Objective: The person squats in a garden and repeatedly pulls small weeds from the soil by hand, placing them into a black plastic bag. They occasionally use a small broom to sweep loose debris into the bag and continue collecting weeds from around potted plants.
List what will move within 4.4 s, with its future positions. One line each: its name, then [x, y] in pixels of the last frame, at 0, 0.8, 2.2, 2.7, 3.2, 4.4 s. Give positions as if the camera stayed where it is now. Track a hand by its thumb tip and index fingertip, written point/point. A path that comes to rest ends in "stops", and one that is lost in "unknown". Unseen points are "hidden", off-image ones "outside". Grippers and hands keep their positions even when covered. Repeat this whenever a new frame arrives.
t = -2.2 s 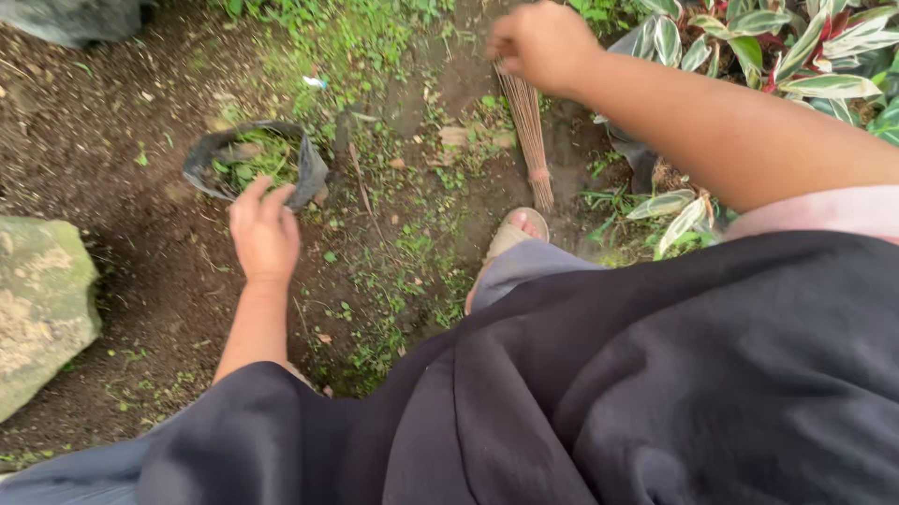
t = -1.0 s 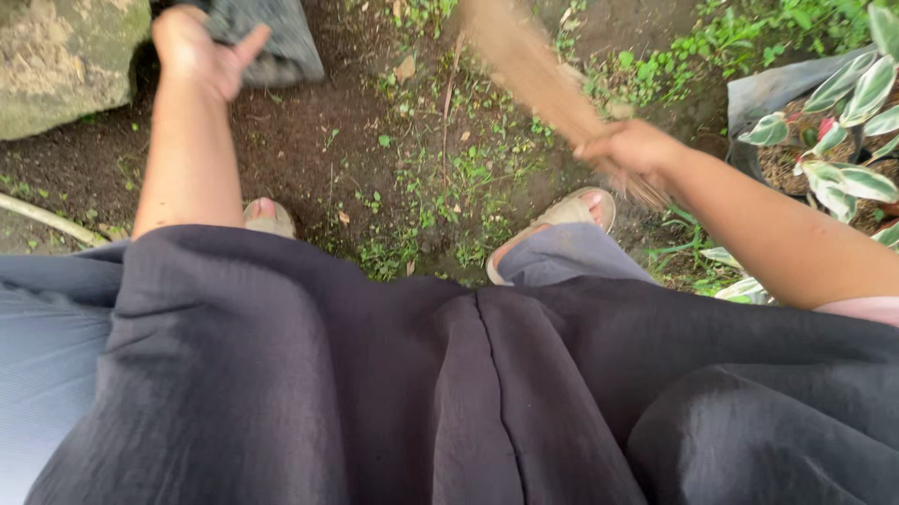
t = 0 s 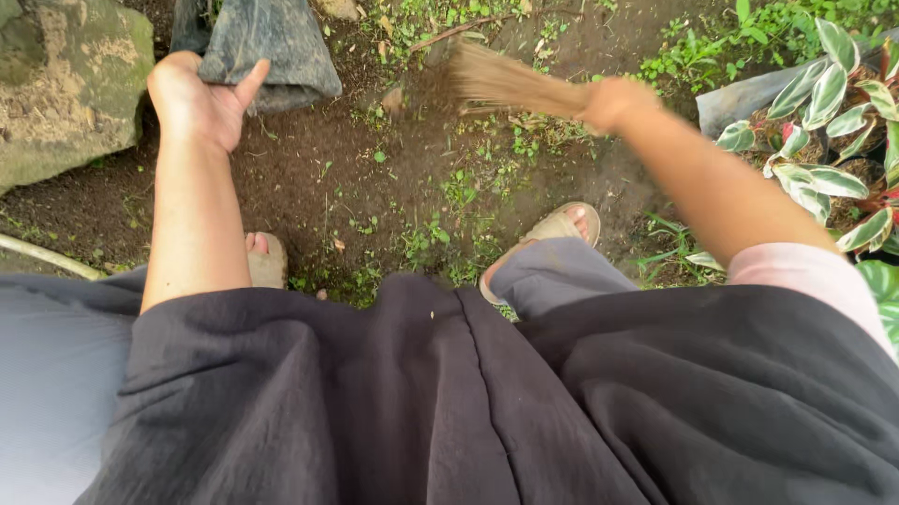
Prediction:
black plastic bag: [264, 53] [272, 22] [347, 161] [369, 161] stops
small stick broom: [541, 91] [448, 197] [475, 111] [613, 139] [662, 126] [607, 48]
left hand: [192, 60]/[222, 39] [206, 41]/[228, 15] [339, 189]/[305, 172] [326, 192]/[257, 144] [310, 172]/[297, 100] [365, 92]/[369, 52]
right hand: [568, 135]/[571, 115] [506, 227]/[502, 220] [510, 135]/[505, 121] [639, 193]/[655, 153] [712, 143]/[662, 75] [599, 107]/[610, 55]

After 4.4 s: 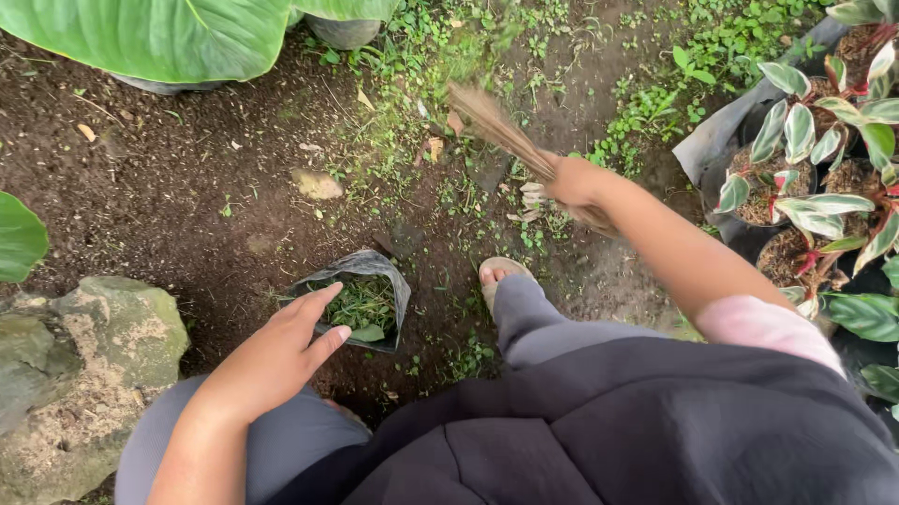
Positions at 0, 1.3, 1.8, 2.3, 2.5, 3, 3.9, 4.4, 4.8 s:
small stick broom: [527, 151] [523, 194] [583, 187] [589, 184] [565, 213] [584, 202] [600, 154] stops
left hand: [344, 333]/[335, 286] [386, 325]/[375, 281] [386, 321]/[377, 276] [394, 322]/[383, 276] [394, 330]/[387, 283] [400, 338]/[390, 289] [361, 335]/[337, 289] [325, 372]/[288, 327] [282, 423]/[238, 392]
right hand: [543, 194]/[533, 147] [569, 240]/[556, 197] [616, 236]/[604, 208] [613, 241]/[610, 200] [579, 257]/[569, 216] [606, 247]/[599, 225] [466, 186]/[443, 171] [442, 123]/[442, 119] [413, 201]/[391, 190]

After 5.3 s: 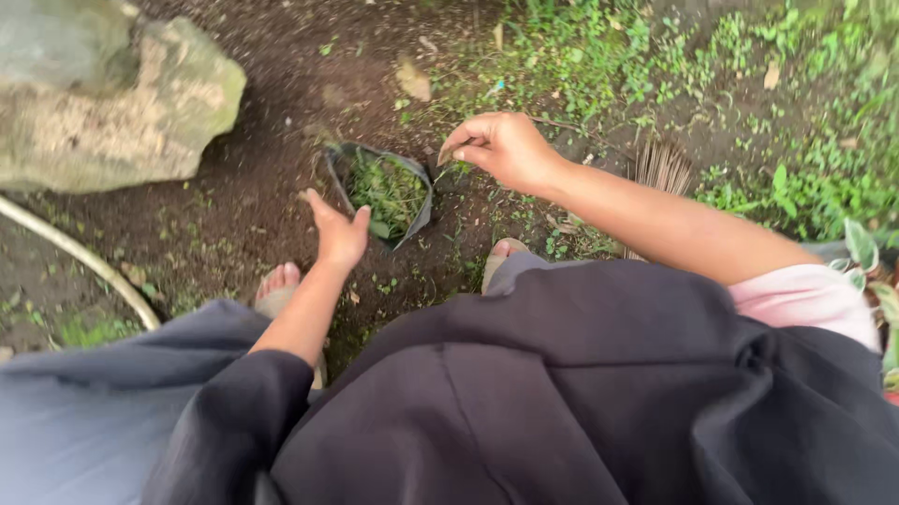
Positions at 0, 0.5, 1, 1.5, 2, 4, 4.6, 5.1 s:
black plastic bag: [381, 192] [381, 192] [465, 176] [507, 126] outside stops
handful of green weeds: hidden hidden hidden hidden hidden [659, 35] [655, 56] [627, 72]
left hand: [367, 205]/[304, 186] [357, 228]/[329, 211] [402, 199]/[383, 160] [445, 149]/[432, 89] [450, 10]/outside outside/[769, 54] outside/[732, 41] outside/[756, 73]
right hand: [458, 156]/[447, 148] [416, 201]/[421, 170] [523, 157]/[535, 162] [587, 99]/[588, 95] [644, 8]/outside [643, 46]/[667, 33] [641, 59]/[645, 56] [611, 75]/[630, 77]

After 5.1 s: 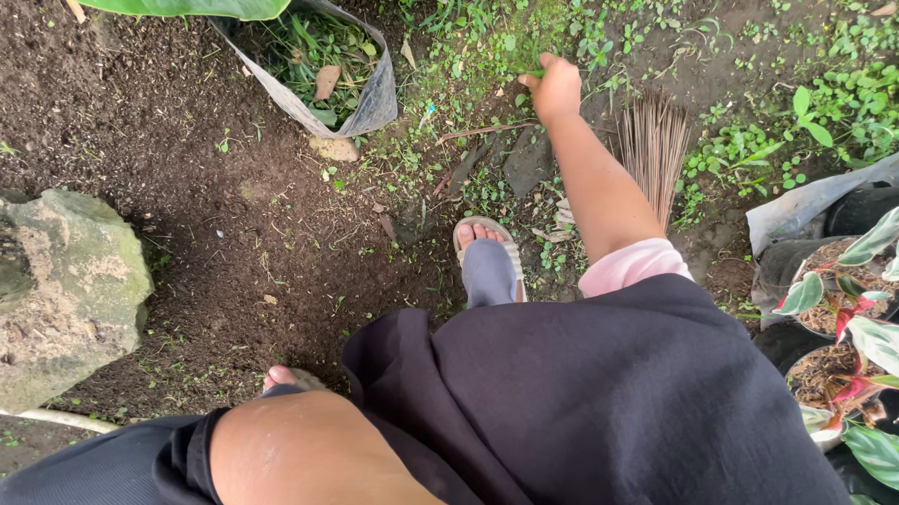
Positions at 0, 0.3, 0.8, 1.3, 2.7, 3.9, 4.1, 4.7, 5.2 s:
handful of green weeds: [535, 73] [544, 43] [505, 32] [459, 20] hidden [580, 2] outside outside outside
right hand: [521, 82]/[540, 76] [529, 55]/[534, 54] [463, 7]/outside [454, 42]/[457, 16] outside outside outside outside outside

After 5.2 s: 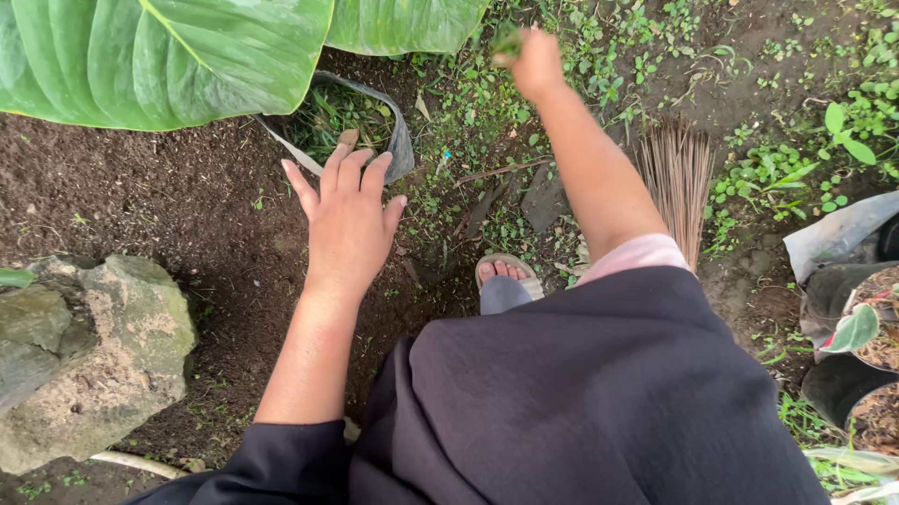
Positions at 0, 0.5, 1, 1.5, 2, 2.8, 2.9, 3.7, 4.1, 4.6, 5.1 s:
black plastic bag: [346, 122] [346, 122] [346, 122] [346, 122] [346, 122] [351, 167] [355, 169] [327, 169] stops
handful of green weeds: [506, 42] [486, 67] [467, 90] [449, 113] [417, 121] [335, 143] [341, 141] [341, 150] hidden hidden hidden
small tuft of green weeds: hidden hidden hidden hidden hidden hidden hidden hidden hidden [471, 182] [452, 230]
left hand: [402, 204]/[385, 158] [400, 207]/[382, 160] [388, 208]/[360, 154] [381, 201]/[353, 153] [333, 171]/[254, 133] [339, 175]/[283, 171] [337, 186]/[283, 172] [300, 215]/[283, 203] [384, 251]/[357, 234] [403, 291]/[389, 272] [404, 307]/[389, 291]
right hand: [497, 62]/[499, 56] [453, 65]/[454, 53] [421, 86]/[405, 69] [472, 108]/[464, 101] [417, 68]/[442, 60] [338, 152]/[350, 165] [345, 159]/[360, 136] [490, 100]/[484, 78] [459, 51]/[457, 45] [461, 183]/[472, 174] [453, 229]/[464, 212]

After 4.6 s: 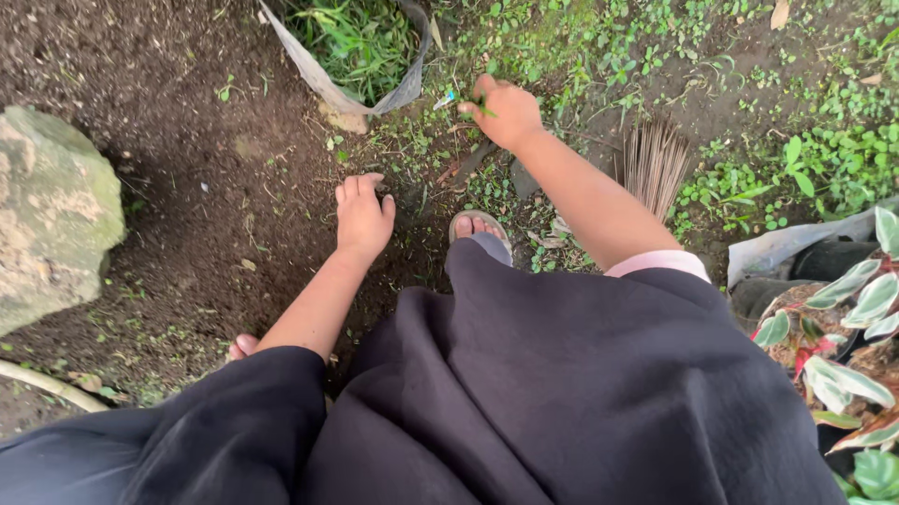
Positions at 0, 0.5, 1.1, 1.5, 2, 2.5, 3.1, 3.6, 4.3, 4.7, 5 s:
black plastic bag: [354, 50] [354, 50] [354, 50] [359, 66] [362, 58] [367, 65] [332, 56] [315, 70] stops
small tuft of green weeds: [480, 107] [450, 152] [472, 30] hidden hidden hidden hidden hidden hidden hidden hidden
left hand: [389, 200]/[378, 177] [385, 218]/[372, 197] [381, 238]/[368, 217] [389, 238]/[377, 217] [393, 252]/[383, 228] [357, 105]/[303, 102] [278, 76]/[261, 53] [358, 173]/[311, 149] [196, 174]/[150, 151] [173, 181]/[150, 155] [173, 185]/[152, 158]
right hand: [471, 104]/[483, 99] [451, 151]/[466, 137] [452, 52]/[456, 67] [386, 52]/[373, 13] [400, 52]/[399, 57] [412, 14]/outside outside [425, 118]/[419, 102] [442, 93]/[445, 88] [437, 94]/[440, 67] [436, 104]/[449, 96]

